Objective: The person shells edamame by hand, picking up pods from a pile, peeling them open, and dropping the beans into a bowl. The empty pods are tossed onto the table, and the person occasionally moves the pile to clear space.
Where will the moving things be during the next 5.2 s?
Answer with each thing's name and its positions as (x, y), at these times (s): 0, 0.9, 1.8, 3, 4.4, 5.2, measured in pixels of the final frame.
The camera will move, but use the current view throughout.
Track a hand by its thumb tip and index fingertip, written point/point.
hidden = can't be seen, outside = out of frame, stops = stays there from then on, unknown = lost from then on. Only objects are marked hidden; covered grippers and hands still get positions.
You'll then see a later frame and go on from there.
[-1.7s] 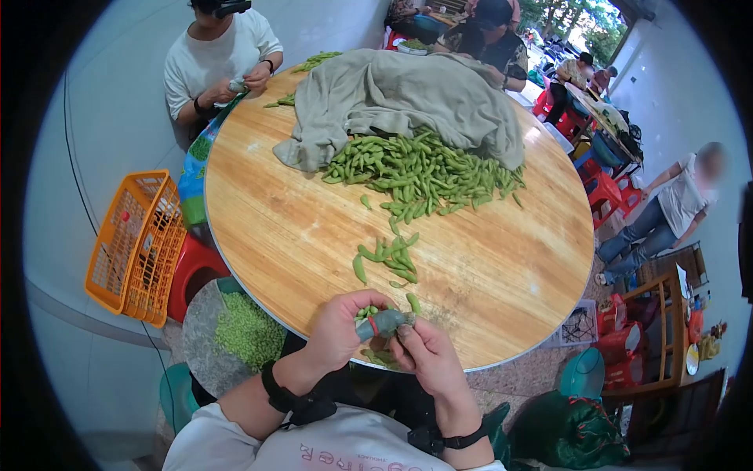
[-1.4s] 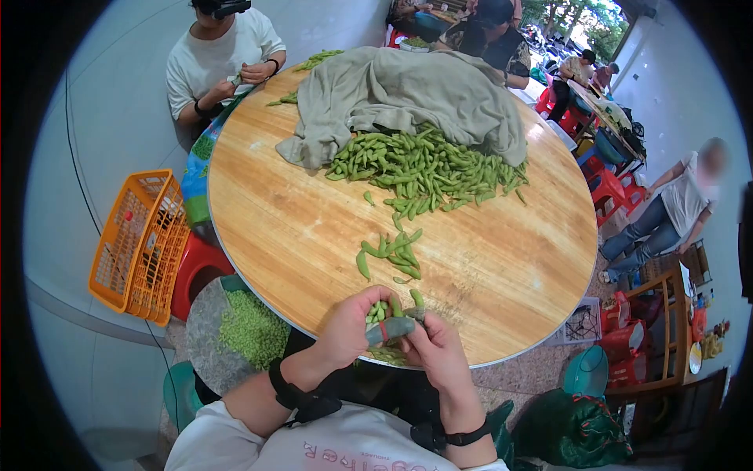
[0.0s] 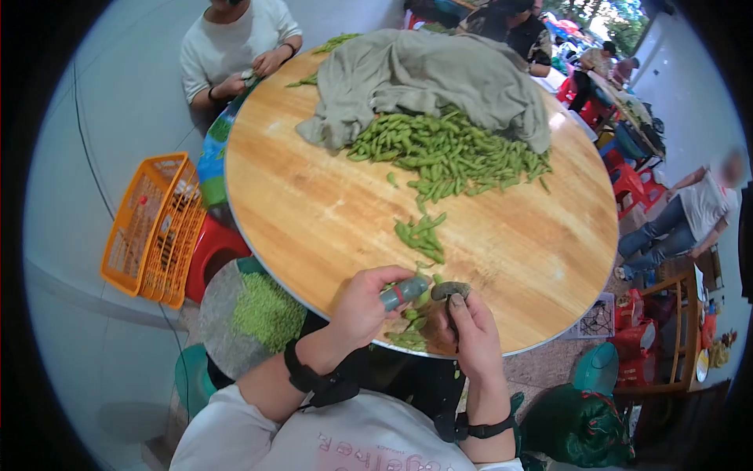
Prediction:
small dark shelling knife: (449, 309) (448, 304) (444, 289) (439, 304) (439, 325) (448, 307)
handful of shelled beans: (389, 288) (406, 289) (401, 304) (379, 298) (398, 303) (399, 294)
green edamame pod: (438, 281) (422, 282) (436, 298) hidden hidden hidden
green edamame pod: hidden hidden hidden (428, 293) (431, 316) (422, 291)
left hand: (415, 292)/(424, 283) (427, 298)/(430, 286) (422, 303)/(433, 284) (401, 303)/(412, 295) (423, 301)/(428, 304) (424, 309)/(432, 288)
right hand: (453, 295)/(440, 302) (436, 300)/(432, 307) (449, 277)/(445, 284) (426, 308)/(447, 307) (441, 312)/(433, 333) (433, 304)/(431, 308)

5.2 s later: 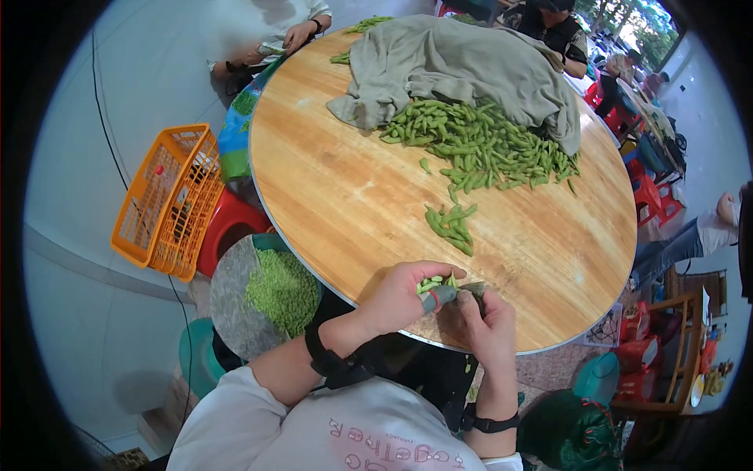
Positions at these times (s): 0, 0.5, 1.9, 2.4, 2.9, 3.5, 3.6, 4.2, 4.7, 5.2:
small dark shelling knife: (476, 301) (461, 295) (466, 322) (469, 335) (473, 255) (487, 295) (483, 302) (466, 325) (464, 329) (464, 309)
green edamame pod: hidden hidden (455, 297) (458, 319) (425, 254) hidden hidden hidden hidden hidden
green edamame pod: hidden hidden hidden hidden hidden (467, 280) (461, 303) (454, 305) (455, 315) (436, 329)
left hand: (453, 301)/(461, 280) (433, 316)/(459, 297) (453, 291)/(461, 284) (457, 301)/(466, 303) (422, 255)/(433, 250) (444, 316)/(464, 290) (450, 317)/(468, 294) (450, 294)/(453, 290) (453, 314)/(456, 309) (452, 301)/(470, 280)
right hand: (461, 296)/(458, 301) (464, 289)/(462, 294) (469, 307)/(459, 316) (468, 315)/(459, 324) (456, 253)/(460, 261) (470, 288)/(473, 294) (464, 299)/(465, 305) (472, 308)/(462, 325) (471, 312)/(460, 318) (466, 305)/(457, 313)

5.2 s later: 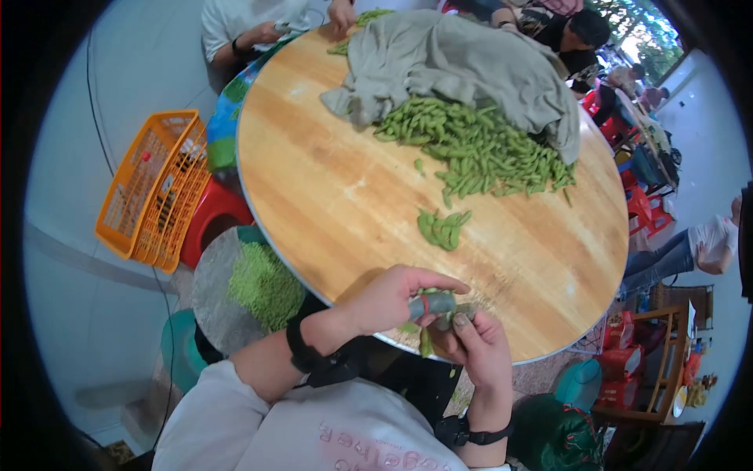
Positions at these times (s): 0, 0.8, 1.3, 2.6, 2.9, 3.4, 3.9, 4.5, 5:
small dark shelling knife: (454, 321) (427, 338) (479, 261) (449, 345) (446, 340) (464, 325) (471, 313) (464, 302) (487, 314)
handful of shelled beans: hidden hidden hidden hidden (417, 301) (420, 299) (430, 289) (431, 281) hidden
green edamame pod: hidden hidden (461, 254) (433, 322) (434, 323) (442, 299) (446, 291) hidden hidden
green edamame pod: hidden hidden hidden hidden hidden hidden hidden (449, 278) (467, 313)
left hand: (443, 314)/(462, 292) (403, 265)/(410, 257) (412, 294)/(426, 277) (435, 308)/(444, 306) (435, 316)/(445, 310) (444, 317)/(445, 306) (454, 306)/(459, 295) (444, 292)/(454, 277) (459, 307)/(469, 292)
right hand: (457, 318)/(447, 325) (436, 317)/(433, 318) (461, 266)/(462, 259) (457, 330)/(440, 332) (454, 323)/(438, 329) (450, 321)/(445, 324) (457, 310)/(456, 312) (460, 307)/(467, 311) (476, 306)/(472, 311)

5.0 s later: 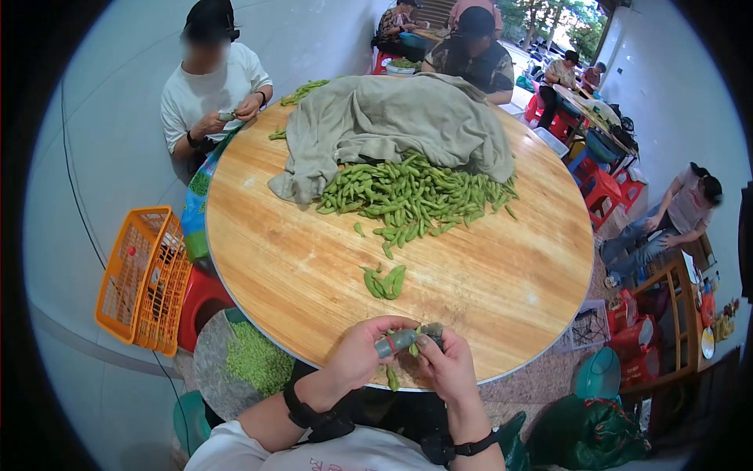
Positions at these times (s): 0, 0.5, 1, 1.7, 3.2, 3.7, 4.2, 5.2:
small dark shelling knife: (433, 341) (419, 354) (400, 365) (402, 376) (419, 366) (413, 368) (416, 349) (425, 349)
green edamame pod: (414, 345) (408, 358) (391, 356) (391, 371) hidden hidden hidden hidden
left hand: (405, 341)/(413, 326) (404, 357)/(410, 341) (388, 341)/(388, 339) (385, 354)/(385, 358) (397, 336)/(394, 328) (392, 338)/(400, 339) (388, 332)/(404, 333) (394, 337)/(404, 329)
right hand: (420, 337)/(419, 342) (419, 342)/(414, 355) (400, 354)/(395, 374) (404, 364)/(394, 370) (419, 348)/(414, 370) (412, 357)/(414, 371) (410, 348)/(408, 360) (413, 344)/(415, 349)

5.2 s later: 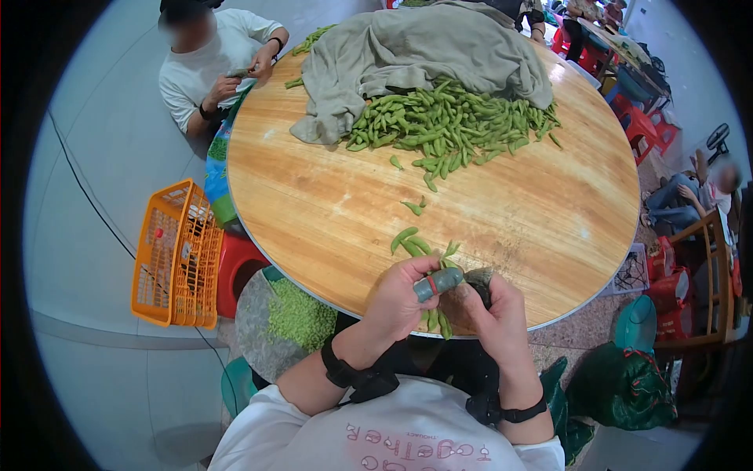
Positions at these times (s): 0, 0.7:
small dark shelling knife: (481, 292) (471, 319)
green edamame pod: (452, 266) (455, 302)
left hand: (446, 280)/(457, 269) (449, 300)/(458, 294)
right hand: (467, 286)/(470, 292) (472, 300)/(464, 311)

